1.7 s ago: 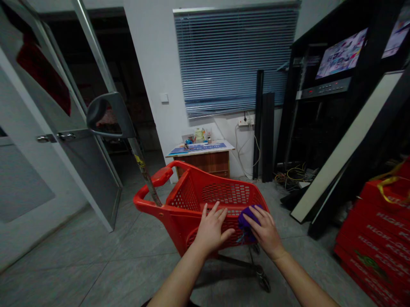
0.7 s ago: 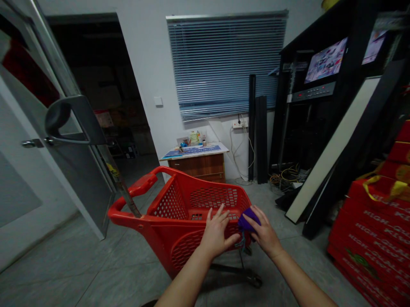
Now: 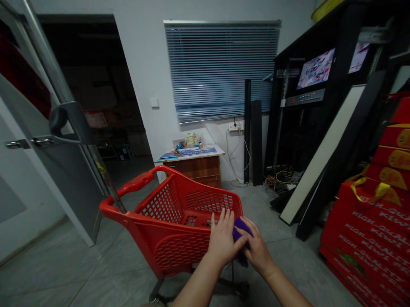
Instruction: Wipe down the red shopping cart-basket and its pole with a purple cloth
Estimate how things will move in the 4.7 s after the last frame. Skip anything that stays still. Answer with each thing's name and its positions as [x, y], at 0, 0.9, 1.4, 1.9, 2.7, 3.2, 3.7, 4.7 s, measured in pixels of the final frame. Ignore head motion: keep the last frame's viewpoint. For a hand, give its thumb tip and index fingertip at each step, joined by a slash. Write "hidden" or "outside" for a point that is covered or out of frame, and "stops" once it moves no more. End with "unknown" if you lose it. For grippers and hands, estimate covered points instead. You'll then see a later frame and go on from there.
red shopping cart with pole: [183, 219] [176, 220] [176, 220] [181, 220] [178, 214] [166, 226] [161, 221] [143, 218]
purple cloth: [242, 229] [235, 223] [235, 213] [224, 226] [215, 211] [203, 217] [169, 249] [175, 236]
left hand: [249, 238]/[236, 212] [238, 242]/[224, 212] [244, 261]/[233, 219] [192, 228]/[193, 207] [217, 221]/[208, 200] [140, 260]/[139, 224] [144, 266]/[149, 233] [160, 288]/[159, 217]
right hand: [241, 240]/[234, 228] [238, 234]/[229, 225] [238, 215]/[231, 207] [229, 238]/[219, 226] [218, 220]/[210, 210] [209, 227]/[198, 211] [173, 260]/[157, 252] [174, 250]/[173, 231]

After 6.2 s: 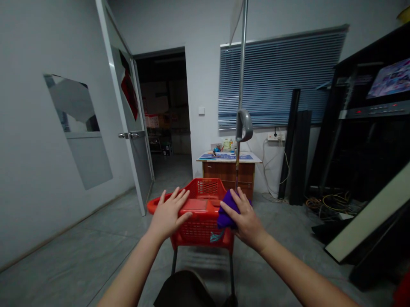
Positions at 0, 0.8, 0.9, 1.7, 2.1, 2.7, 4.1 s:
red shopping cart with pole: [202, 213] [229, 208] [232, 205] [233, 205] [233, 205] [236, 204] [250, 208]
purple cloth: [228, 211] [261, 205] [258, 206] [248, 204] [245, 205] [246, 203] [283, 211]
left hand: [193, 212]/[191, 192] [244, 226]/[232, 197] [248, 223]/[235, 195] [250, 218]/[240, 193] [249, 218]/[239, 194] [253, 219]/[243, 193] [252, 224]/[247, 203]
right hand: [231, 220]/[222, 203] [257, 217]/[255, 203] [250, 225]/[251, 204] [241, 214]/[245, 195] [247, 214]/[239, 206] [241, 217]/[239, 200] [283, 216]/[279, 203]

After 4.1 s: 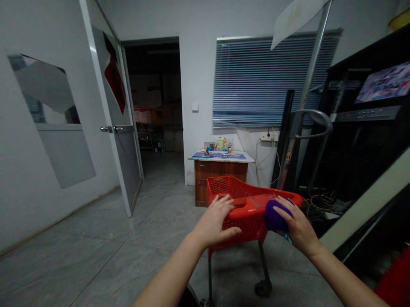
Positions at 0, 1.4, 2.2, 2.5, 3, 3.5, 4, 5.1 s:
red shopping cart with pole: [242, 213] [230, 228] [219, 217] [213, 208] [217, 221] [219, 226] [220, 234] [231, 260]
purple cloth: [277, 217] [278, 259] [248, 237] [223, 229] [245, 223] [244, 202] [246, 172] [276, 101]
left hand: [244, 234]/[239, 209] [219, 265]/[224, 221] [231, 254]/[229, 223] [218, 229]/[219, 221] [215, 222]/[217, 224] [221, 229]/[223, 232] [228, 212]/[229, 214] [252, 136]/[254, 76]
right hand: [276, 222]/[273, 208] [278, 275]/[268, 236] [240, 257]/[244, 218] [218, 242]/[208, 229] [239, 233]/[241, 211] [238, 208]/[244, 189] [242, 177]/[244, 155] [267, 112]/[286, 57]

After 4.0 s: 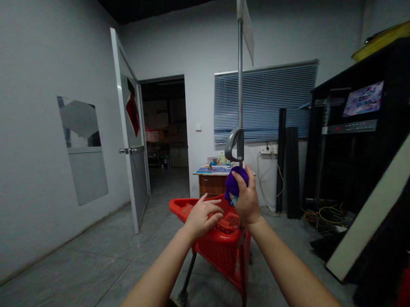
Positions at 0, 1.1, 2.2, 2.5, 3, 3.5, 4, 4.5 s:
red shopping cart with pole: [218, 230] [219, 234] [219, 219] [219, 223] [217, 224] stops
purple cloth: [236, 182] [242, 140] [241, 143] [242, 159] [246, 168] [245, 168] [243, 170] [235, 187]
left hand: [223, 213]/[225, 216] [232, 159]/[225, 132] [230, 161]/[225, 135] [228, 159]/[226, 138] [230, 172]/[237, 155] [230, 169]/[236, 159] stops
right hand: [234, 187]/[233, 170] [239, 145]/[242, 120] [238, 152]/[240, 131] [240, 168]/[243, 151] [234, 182]/[235, 166] [234, 180]/[229, 170] [229, 180]/[228, 167] [230, 194]/[224, 185]

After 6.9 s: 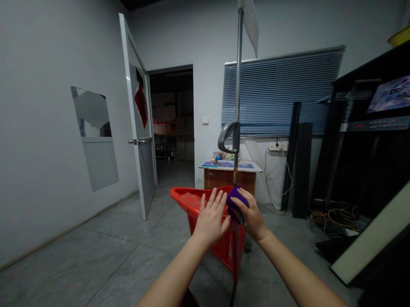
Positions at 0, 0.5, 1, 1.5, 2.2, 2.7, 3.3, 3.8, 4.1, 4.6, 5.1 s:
red shopping cart with pole: [215, 217] [217, 214] [219, 212] [221, 211] [225, 211] [234, 213] [251, 215] [252, 217] [256, 216] stops
purple cloth: [237, 203] [233, 220] [235, 223] [241, 220] [240, 219] [250, 220] [258, 211] [270, 211] [273, 213] [289, 215] [270, 211]
left hand: [229, 215]/[227, 195] [236, 236]/[228, 200] [240, 243]/[228, 198] [243, 240]/[231, 196] [222, 240]/[219, 197] [242, 253]/[238, 203] [250, 247]/[247, 203] [252, 247]/[247, 205] [262, 254]/[254, 208] [263, 253]/[255, 209] [270, 254]/[258, 208]
right hand: [235, 209]/[231, 199] [231, 233]/[232, 218] [233, 238]/[232, 225] [237, 234]/[233, 222] [239, 234]/[229, 224] [243, 237]/[235, 225] [252, 217]/[253, 203] [267, 218]/[264, 210] [268, 219]/[267, 207] [283, 222]/[279, 210] [265, 219]/[262, 208]

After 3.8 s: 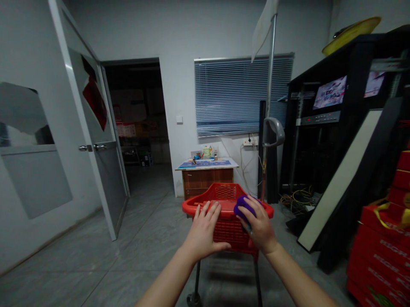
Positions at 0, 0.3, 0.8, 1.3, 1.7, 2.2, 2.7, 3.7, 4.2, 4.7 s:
red shopping cart with pole: [228, 217] [232, 216] [233, 217] [233, 218] [233, 218] [233, 220] [232, 217] [240, 215] stops
purple cloth: [244, 209] [247, 210] [261, 209] [244, 208] [245, 207] [262, 208] [253, 208] [254, 210] [252, 211] [264, 210]
left hand: [230, 250]/[223, 206] [239, 255]/[230, 207] [241, 253]/[231, 208] [247, 253]/[233, 208] [249, 254]/[235, 208] [252, 255]/[237, 209] [231, 241]/[219, 201] [246, 258]/[232, 206] [241, 255]/[227, 204] [228, 249]/[224, 205]
right hand: [242, 216]/[238, 208] [243, 217]/[241, 205] [257, 217]/[252, 206] [240, 218]/[236, 207] [238, 218]/[236, 204] [258, 217]/[253, 207] [253, 219]/[248, 210] [256, 223]/[253, 209] [262, 228]/[251, 218] [265, 222]/[261, 208]

